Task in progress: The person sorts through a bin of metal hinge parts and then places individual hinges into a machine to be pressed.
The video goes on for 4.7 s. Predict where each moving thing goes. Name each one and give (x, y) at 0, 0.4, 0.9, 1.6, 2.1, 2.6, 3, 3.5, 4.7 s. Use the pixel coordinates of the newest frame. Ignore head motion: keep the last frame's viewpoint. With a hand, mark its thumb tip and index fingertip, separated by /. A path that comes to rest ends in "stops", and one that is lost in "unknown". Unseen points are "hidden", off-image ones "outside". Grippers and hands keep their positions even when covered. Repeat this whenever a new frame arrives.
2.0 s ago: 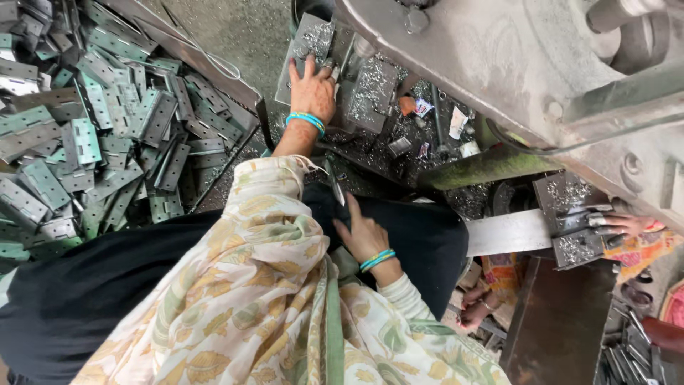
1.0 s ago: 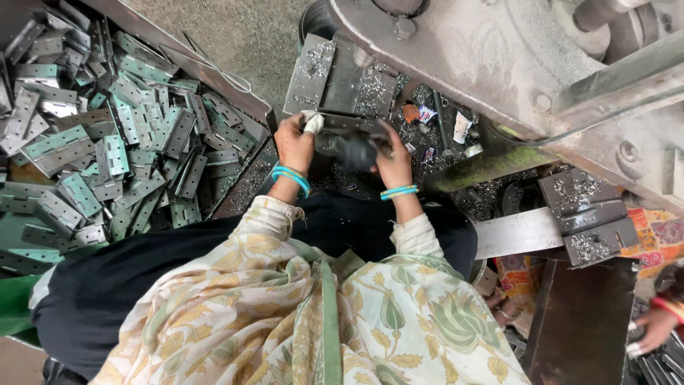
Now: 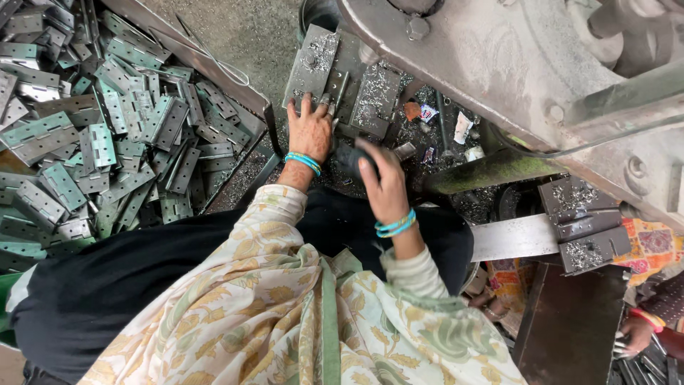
bent metal lever handle: (353, 160) (338, 197) (341, 191) (342, 189) (342, 187) (332, 196) (330, 187) (331, 185) (334, 180)
steel hinge: (341, 94) (344, 91) (348, 77) (349, 75) (352, 66) (344, 65) stops
left hand: (330, 123)/(331, 108) (332, 120)/(332, 106) (335, 106)/(335, 96) (334, 106)/(335, 95) (338, 103)/(337, 92) (330, 107)/(330, 90) (209, 144)/(196, 119) (168, 140)/(160, 122) (165, 149)/(149, 134)
right hand: (362, 164)/(361, 146) (339, 241)/(351, 209) (337, 223)/(352, 199) (337, 216)/(350, 186) (335, 214)/(349, 182) (328, 221)/(343, 187) (326, 209)/(336, 181) stops

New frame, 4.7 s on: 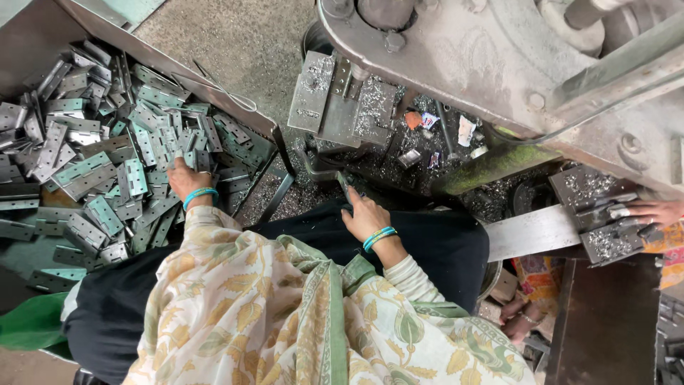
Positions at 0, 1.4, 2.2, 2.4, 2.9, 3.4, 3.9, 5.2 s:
bent metal lever handle: (346, 187) (349, 200) (351, 201) (348, 191) (350, 192) (350, 190) (351, 191) (347, 203)
steel hinge: (190, 150) (347, 107) (349, 106) (351, 97) (353, 92) (352, 88) (352, 88) (357, 85)
left hand: (196, 173)/(182, 161) (338, 132)/(337, 118) (339, 133)/(340, 123) (341, 123)/(341, 114) (343, 117)/(344, 107) (341, 112)/(342, 102) (343, 111)/(343, 104) (347, 102)/(345, 91)
right hand: (343, 211)/(350, 184) (349, 225)/(358, 193) (349, 224)/(360, 193) (350, 219)/(358, 193) (350, 217)/(358, 194) (347, 216)/(356, 190) (348, 213)/(357, 188) (341, 232)/(357, 198)

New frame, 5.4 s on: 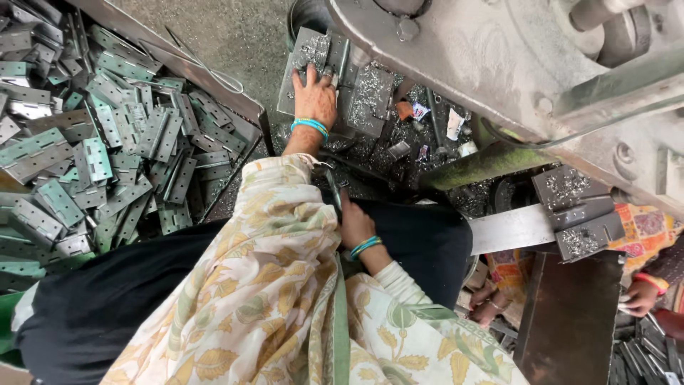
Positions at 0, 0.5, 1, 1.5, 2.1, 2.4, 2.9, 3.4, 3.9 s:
steel hinge: (343, 62) (328, 116) (335, 127) (334, 109) (334, 95) (335, 97) (337, 95) (339, 84) (341, 67)
left hand: (332, 93)/(334, 79) (315, 150)/(316, 132) (312, 124)/(311, 113) (318, 128)/(312, 112) (323, 121)/(324, 106) (324, 122)/(324, 110) (327, 120)/(327, 106) (325, 107)/(326, 96) (329, 97)/(328, 85)
right hand: (330, 219)/(345, 188) (330, 211)/(344, 182) (358, 144)/(371, 121) (340, 145)/(338, 131) (335, 223)/(344, 193) (336, 206)/(346, 178) (335, 218)/(346, 188) (333, 219)/(345, 189) (334, 216)/(344, 183)

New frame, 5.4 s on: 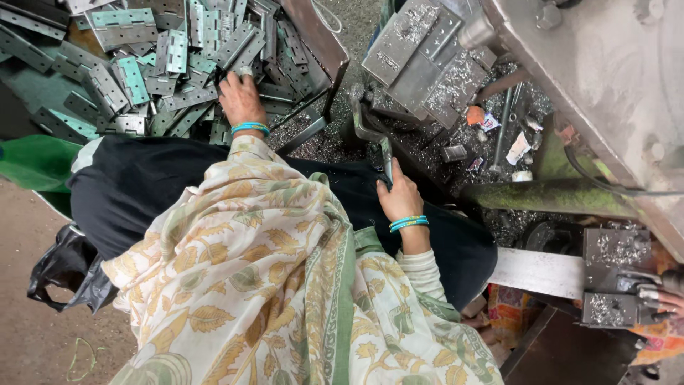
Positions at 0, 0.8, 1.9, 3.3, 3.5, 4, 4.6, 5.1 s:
bent metal lever handle: (388, 160) (399, 157) (399, 152) (388, 168) (395, 154) (387, 159) (394, 153) (397, 154)
steel hinge: (246, 58) (431, 65) (437, 57) (448, 45) (448, 39) (451, 32) (416, 78) (430, 99)
left hand: (245, 91)/(245, 82) (434, 106)/(438, 80) (413, 83)/(422, 67) (424, 63)/(427, 52) (424, 65)/(427, 53) (422, 60)/(425, 50) (391, 104)/(400, 86) (410, 89)/(412, 80)
right hand: (379, 182)/(396, 157) (387, 176)/(404, 149) (384, 184)/(403, 157) (370, 190)/(395, 164) (380, 182)/(400, 156) (372, 188)/(395, 160) (378, 176)/(401, 150) (439, 121)/(463, 101)

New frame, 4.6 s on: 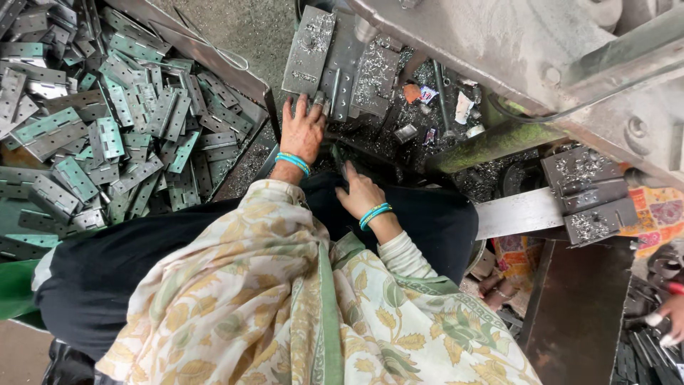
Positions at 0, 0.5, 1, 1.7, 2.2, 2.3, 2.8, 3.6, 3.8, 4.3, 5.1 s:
bent metal lever handle: (342, 165) (345, 165) (345, 165) (341, 164) (342, 174) (345, 176) (343, 176) (345, 164) (345, 181) (341, 181) (347, 171)
steel hinge: (336, 92) (353, 108) (338, 82) (341, 74) (341, 72) (347, 77) (344, 72) (346, 61) (352, 63) (352, 50) (355, 30)
left hand: (322, 123)/(324, 104) (331, 105)/(329, 97) (331, 113)/(325, 90) (332, 103)/(328, 91) (334, 105)/(333, 91) (334, 104)/(334, 90) (336, 102)/(336, 89) (338, 88)/(337, 77) (338, 88)/(337, 76) (341, 75)/(339, 65) (343, 76)/(339, 66)
right hand: (337, 191)/(350, 160) (370, 123)/(384, 98) (342, 122)/(341, 99) (339, 194)/(349, 161) (341, 206)/(351, 171) (342, 202)/(352, 168) (340, 202)/(352, 169) (343, 192)/(353, 162) (338, 205)/(350, 174) (339, 206)/(349, 175) (340, 198)/(352, 163)

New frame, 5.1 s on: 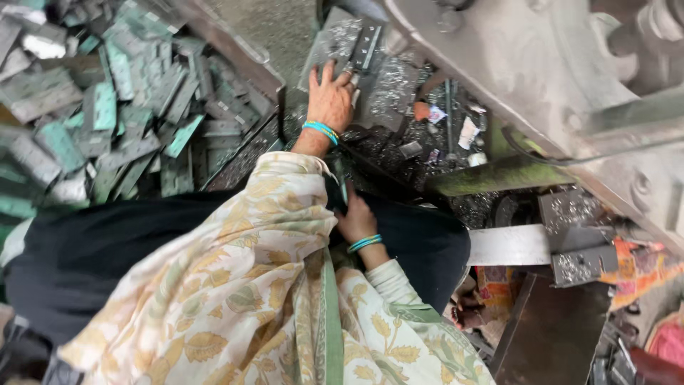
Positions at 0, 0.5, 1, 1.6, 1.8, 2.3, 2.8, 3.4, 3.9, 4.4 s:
steel hinge: hidden hidden (163, 106) (337, 108) (347, 97) (349, 89) (352, 84) (354, 79) (358, 76) (361, 65)
left hand: (352, 91)/(348, 81) (213, 153)/(200, 133) (173, 139)/(172, 124) (317, 97)/(317, 73) (334, 102)/(337, 80) (337, 116)/(338, 105) (339, 115)/(338, 103) (341, 113)/(342, 100) (343, 102)/(344, 90) (349, 95)/(346, 83)

